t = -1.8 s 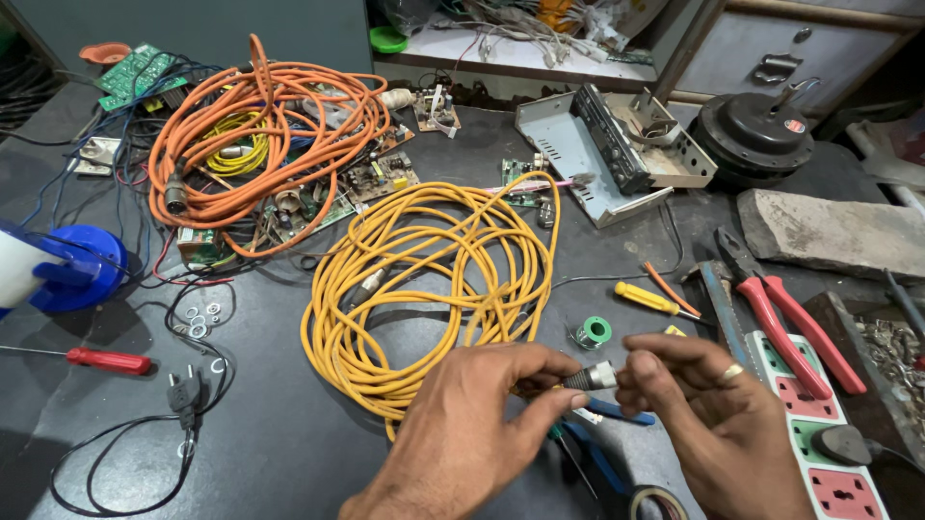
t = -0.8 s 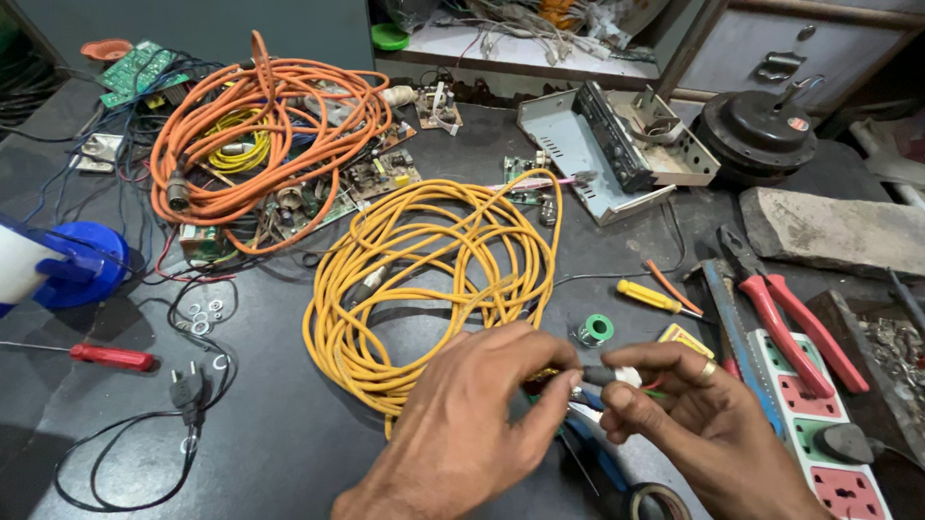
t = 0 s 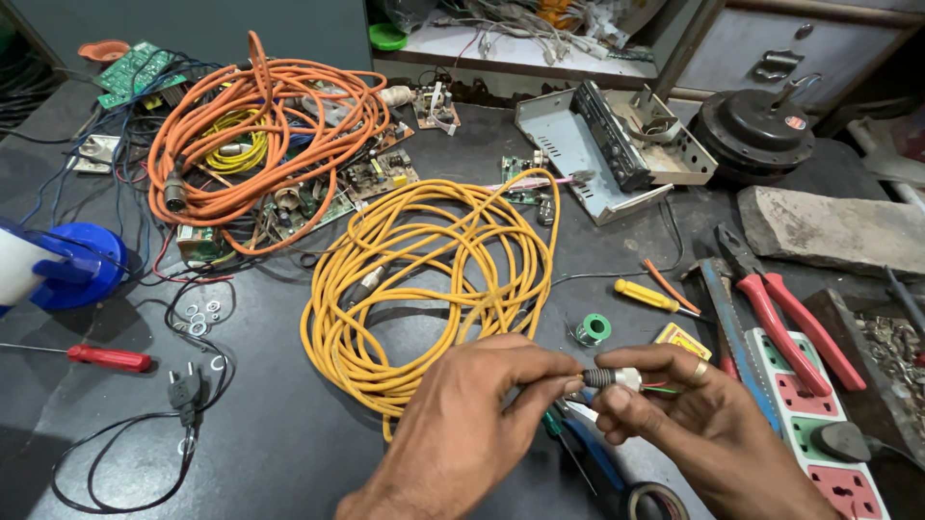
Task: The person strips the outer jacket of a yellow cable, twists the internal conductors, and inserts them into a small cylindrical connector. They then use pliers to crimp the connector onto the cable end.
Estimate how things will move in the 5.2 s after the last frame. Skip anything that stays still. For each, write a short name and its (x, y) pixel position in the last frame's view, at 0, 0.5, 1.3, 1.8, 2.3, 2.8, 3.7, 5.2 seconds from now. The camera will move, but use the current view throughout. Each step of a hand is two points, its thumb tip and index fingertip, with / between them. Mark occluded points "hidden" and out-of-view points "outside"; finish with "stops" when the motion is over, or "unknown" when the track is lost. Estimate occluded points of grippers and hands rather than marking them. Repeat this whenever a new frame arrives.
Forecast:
silver connector cap with ribbed black boot: (611, 378) (593, 380) (583, 358) (583, 361) (572, 377) (561, 367) (573, 374) (552, 380)
left hand: (563, 393)/(569, 373) (555, 393)/(572, 367) (550, 368)/(560, 340) (551, 367)/(559, 345) (576, 396)/(579, 361) (565, 387)/(564, 352) (571, 388)/(565, 354) (568, 388)/(563, 372)
right hand: (627, 404)/(613, 371) (615, 381)/(604, 398) (633, 393)/(621, 354) (632, 387)/(611, 368) (607, 382)/(600, 368) (632, 367)/(619, 354) (622, 378)/(620, 363) (606, 400)/(606, 342)

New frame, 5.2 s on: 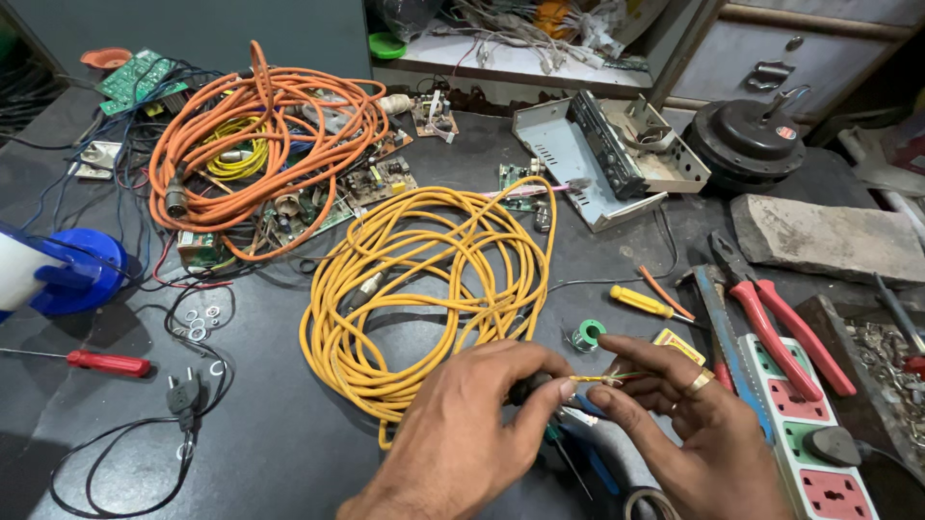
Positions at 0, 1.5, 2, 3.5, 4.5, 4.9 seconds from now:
silver connector cap with ribbed black boot: (546, 384) (559, 388) (573, 394) (574, 387) hidden hidden
left hand: (562, 391)/(557, 376) (562, 417)/(551, 355) (506, 398)/(507, 350) (580, 406)/(570, 367) (562, 383)/(544, 375) (566, 373)/(562, 363)
right hand: (599, 404)/(600, 347) (606, 416)/(598, 392) (610, 392)/(606, 382) (616, 389)/(600, 367) (618, 391)/(606, 367) (617, 388)/(618, 359)

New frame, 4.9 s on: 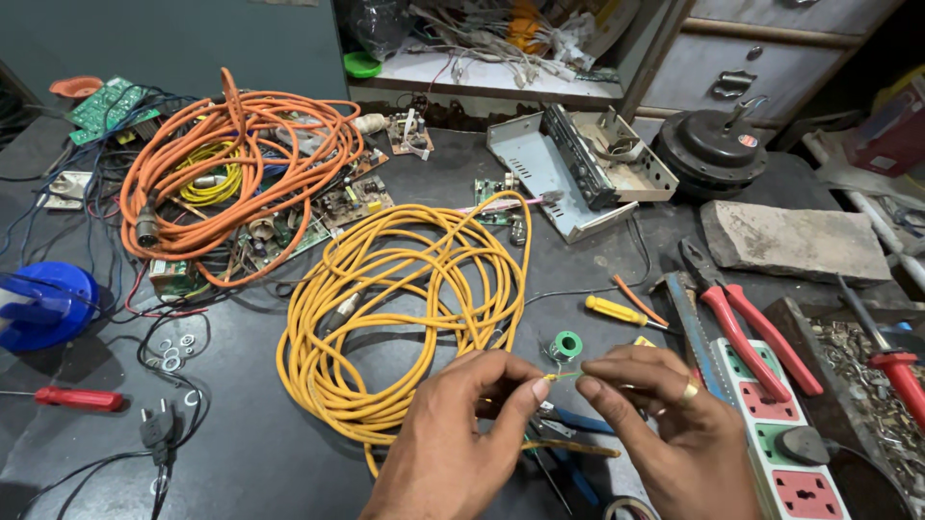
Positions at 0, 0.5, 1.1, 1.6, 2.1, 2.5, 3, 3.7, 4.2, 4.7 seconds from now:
left hand: (539, 388)/(536, 378) (549, 390)/(546, 380) (559, 403)/(555, 386) (555, 402)/(551, 385) (558, 408)/(556, 391) (571, 406)/(573, 400) (543, 379)/(561, 387) (547, 381)/(561, 382) (543, 378)/(553, 383) (542, 376)/(558, 378)
right hand: (592, 399)/(592, 371) (576, 405)/(566, 381) (590, 401)/(580, 390) (593, 405)/(586, 388) (590, 406)/(584, 392) (600, 400)/(597, 395) (578, 411)/(577, 398) (585, 413)/(578, 390) (574, 425)/(578, 407) (580, 416)/(573, 385)

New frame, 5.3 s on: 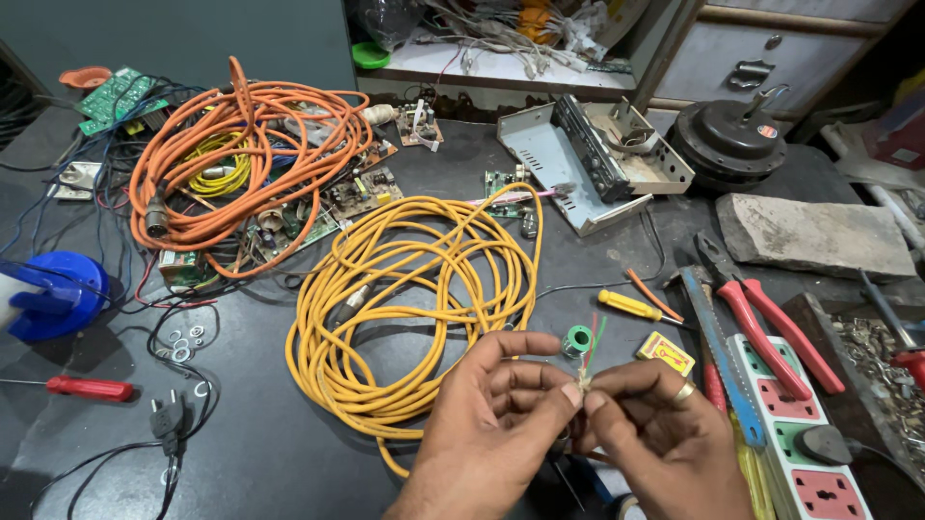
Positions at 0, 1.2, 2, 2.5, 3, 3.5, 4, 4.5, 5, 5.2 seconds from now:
left hand: (571, 392)/(555, 351) (559, 376)/(561, 387) (541, 365)/(552, 383) (554, 372)/(556, 387) (541, 364)/(553, 374) (569, 403)/(554, 350) (577, 419)/(565, 355) (576, 396)/(579, 392) (571, 395)/(572, 385) (574, 400)/(570, 390)
right hand: (599, 406)/(596, 395) (577, 418)/(574, 402) (581, 419)/(577, 391) (576, 412)/(569, 398) (585, 398)/(568, 376) (591, 403)/(586, 382) (625, 386)/(600, 364) (622, 384)/(600, 366) (616, 393)/(598, 375) (616, 394)/(603, 375)

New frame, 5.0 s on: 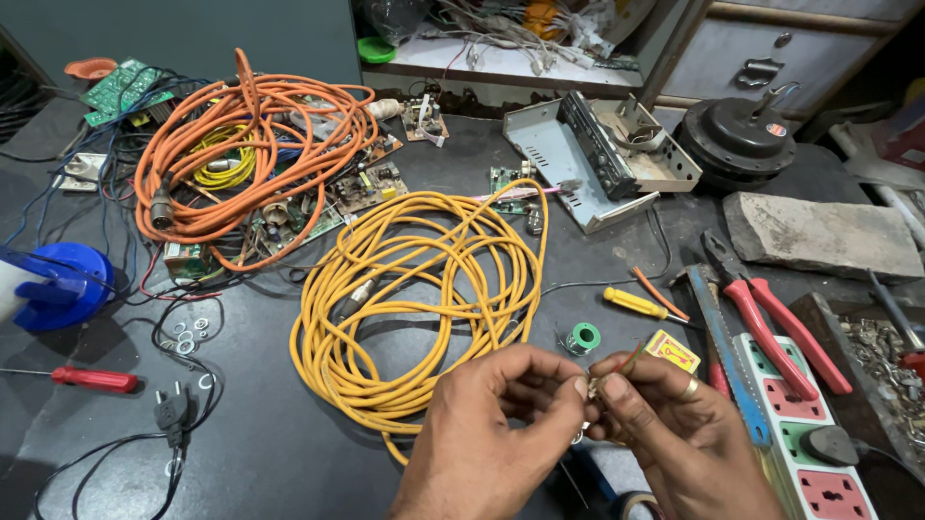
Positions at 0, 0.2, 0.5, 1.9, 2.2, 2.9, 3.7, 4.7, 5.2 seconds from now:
silver connector cap with ribbed black boot: (577, 435) hidden hidden hidden (586, 438) (586, 434) (576, 411) (576, 420) (572, 430)
left hand: (578, 392)/(578, 382) (580, 397)/(576, 387) (577, 400)/(575, 382) (584, 405)/(571, 400) (566, 387)/(569, 389) (561, 375)/(568, 379) (561, 380)/(557, 366) (570, 389)/(569, 381) (572, 398)/(574, 393)
right hand: (622, 391)/(603, 372) (622, 392)/(608, 373) (619, 395)/(610, 373) (620, 395)/(635, 365) (617, 393)/(629, 362) (625, 400)/(639, 380) (625, 394)/(646, 380) (602, 402)/(591, 378) (610, 399)/(598, 388)

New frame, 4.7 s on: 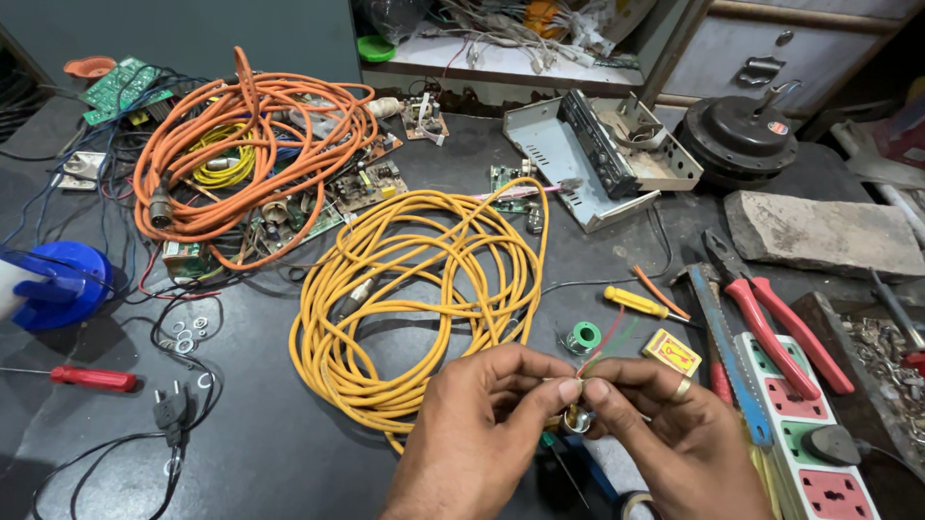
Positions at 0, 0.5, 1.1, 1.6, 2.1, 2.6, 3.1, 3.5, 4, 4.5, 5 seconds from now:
silver connector cap with ribbed black boot: (577, 419) (572, 429) (568, 424) (565, 419) (537, 419) (559, 419) (568, 408) hidden hidden hidden hidden
left hand: (570, 388)/(570, 380) (573, 398)/(575, 392) (571, 390)/(563, 375) (540, 361)/(551, 367) (508, 334)/(514, 340) (551, 361)/(550, 359) (577, 423)/(544, 350) (580, 410)/(574, 404) (572, 383)/(565, 380) (584, 389)/(583, 383) (574, 376)/(576, 382)
right hand: (603, 401)/(591, 377) (611, 398)/(598, 387) (597, 411)/(589, 392) (596, 409)/(592, 350) (572, 424)/(570, 409) (588, 405)/(582, 395) (595, 392)/(587, 369) (615, 385)/(586, 365) (610, 397)/(598, 382) (625, 389)/(618, 384) (613, 405)/(614, 386)

